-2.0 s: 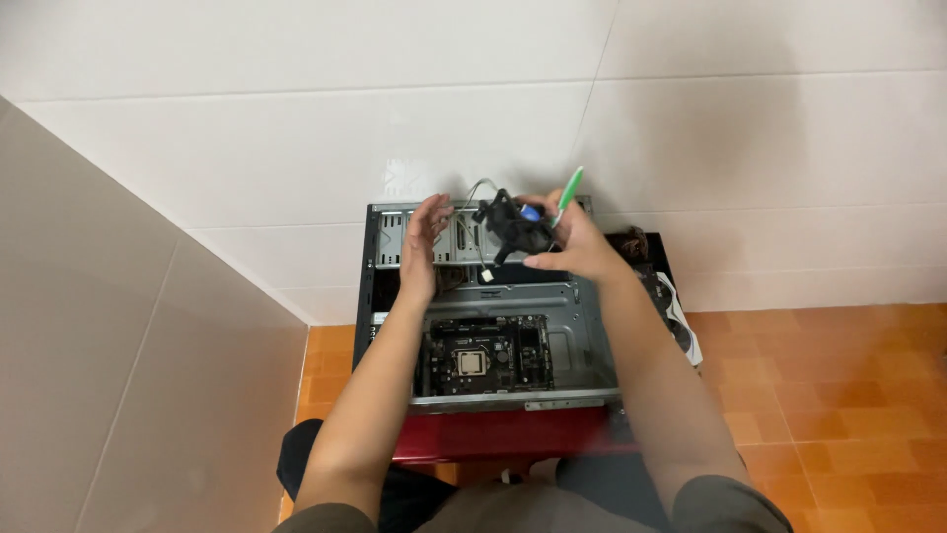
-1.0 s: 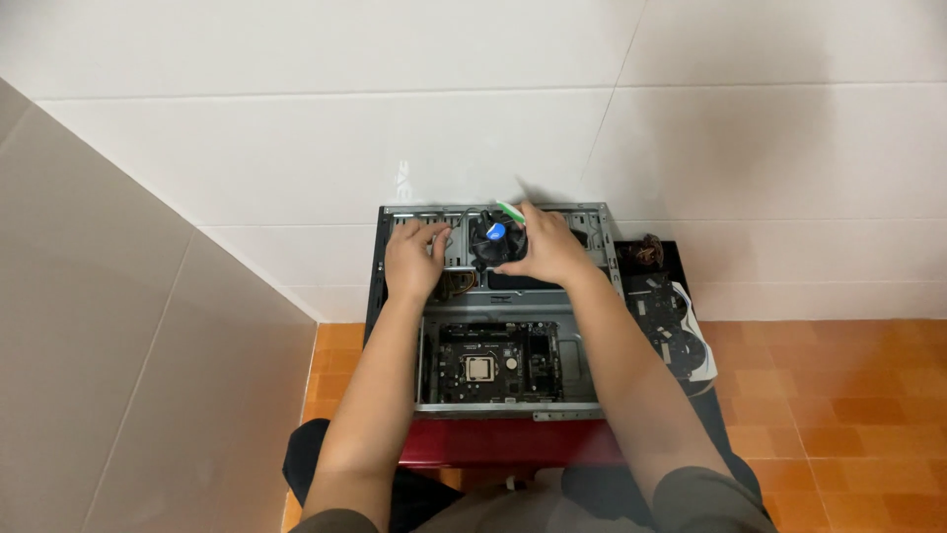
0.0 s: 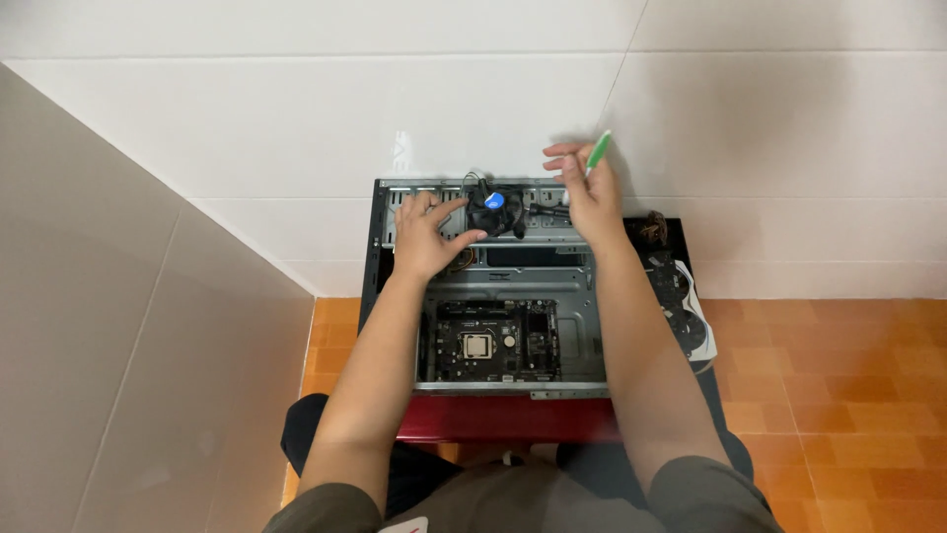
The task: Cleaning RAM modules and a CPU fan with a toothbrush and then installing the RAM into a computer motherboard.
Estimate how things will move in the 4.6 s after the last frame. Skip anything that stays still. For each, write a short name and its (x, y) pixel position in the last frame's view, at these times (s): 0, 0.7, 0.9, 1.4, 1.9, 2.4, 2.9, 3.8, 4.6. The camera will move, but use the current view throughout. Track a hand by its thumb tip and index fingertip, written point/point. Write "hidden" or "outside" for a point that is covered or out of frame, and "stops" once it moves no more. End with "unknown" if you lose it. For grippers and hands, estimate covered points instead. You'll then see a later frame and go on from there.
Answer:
green and white toothbrush: (587, 166) (570, 198) (578, 196) (589, 171) (588, 190) (569, 185) (553, 186) (547, 191) (543, 190)
left hand: (482, 236)/(465, 204) (483, 240)/(463, 203) (482, 238)/(463, 202) (483, 235)/(460, 199) (477, 224)/(458, 198) (492, 236)/(472, 186) (494, 244)/(477, 195) (504, 241)/(470, 169) (505, 229)/(466, 185)
right hand: (569, 153)/(572, 167) (570, 225)/(572, 206) (575, 224)/(583, 210) (567, 164)/(579, 184) (622, 162)/(595, 184) (591, 165)/(570, 180) (570, 171)/(549, 181) (559, 177)/(541, 182) (555, 177)/(538, 183)

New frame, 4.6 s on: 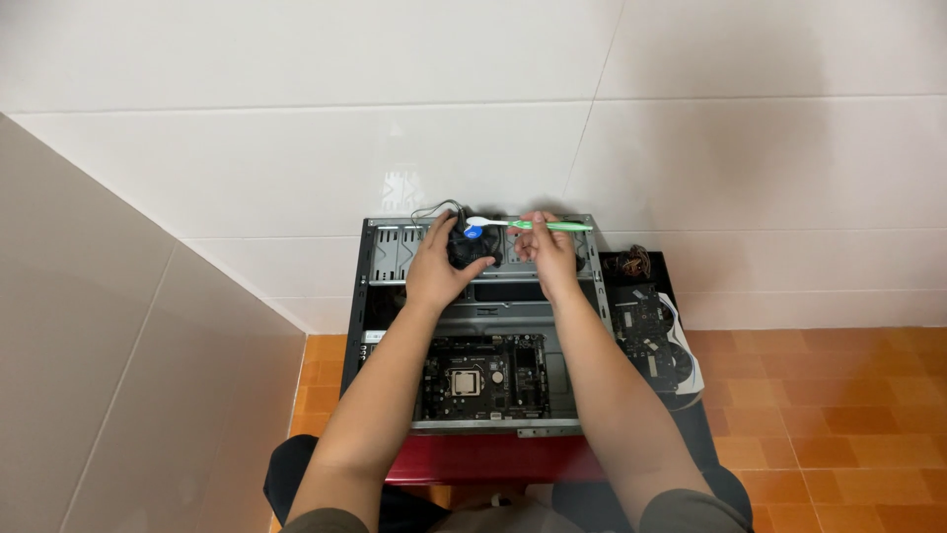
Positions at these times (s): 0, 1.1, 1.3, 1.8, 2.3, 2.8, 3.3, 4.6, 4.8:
green and white toothbrush: (528, 225) (520, 226) (519, 234) (518, 225) (524, 229) (526, 226) (513, 233) (493, 235) (503, 234)
right hand: (538, 213)/(523, 218) (526, 217)/(513, 219) (524, 219)/(511, 229) (525, 216)/(513, 222) (525, 217)/(515, 225) (526, 215)/(515, 226) (510, 223)/(501, 233) (491, 232)/(489, 238) (504, 228)/(501, 243)

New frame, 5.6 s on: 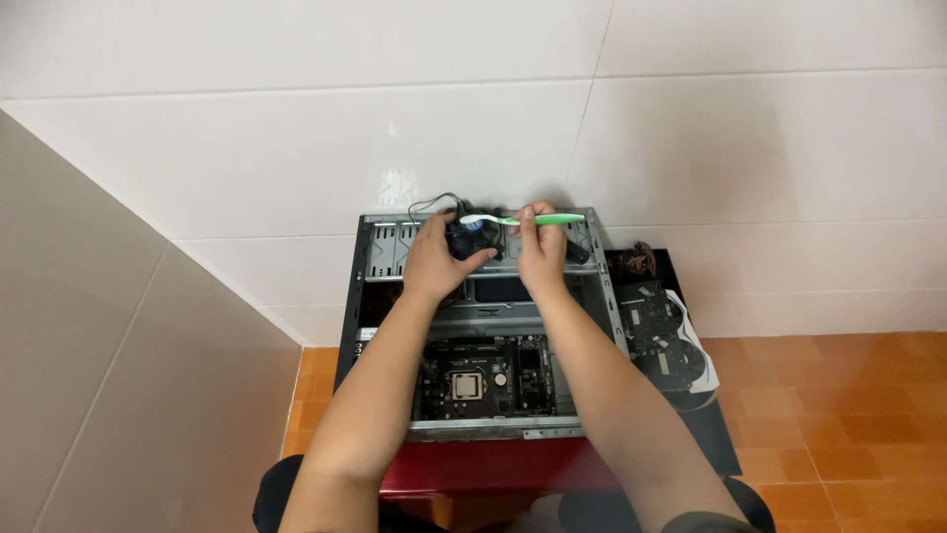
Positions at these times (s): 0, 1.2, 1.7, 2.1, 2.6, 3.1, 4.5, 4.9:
right hand: (526, 207)/(513, 220) (522, 206)/(507, 219) (511, 205)/(499, 225) (517, 203)/(502, 223) (509, 208)/(495, 227) (513, 206)/(502, 228) stops

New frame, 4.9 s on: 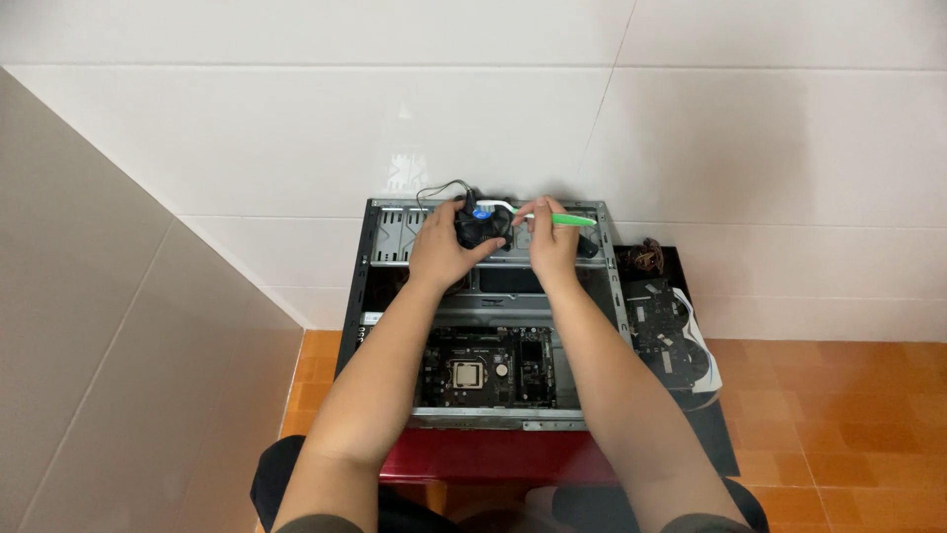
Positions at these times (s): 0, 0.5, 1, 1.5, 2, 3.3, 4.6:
green and white toothbrush: (534, 216) (518, 211) (525, 209) (515, 217) (514, 218) (564, 200) (548, 209)
right hand: (540, 200)/(518, 218) (512, 202)/(507, 206) (527, 197)/(521, 207) (507, 209)/(513, 219) (505, 207)/(508, 219) (574, 186)/(561, 199) (569, 189)/(554, 196)

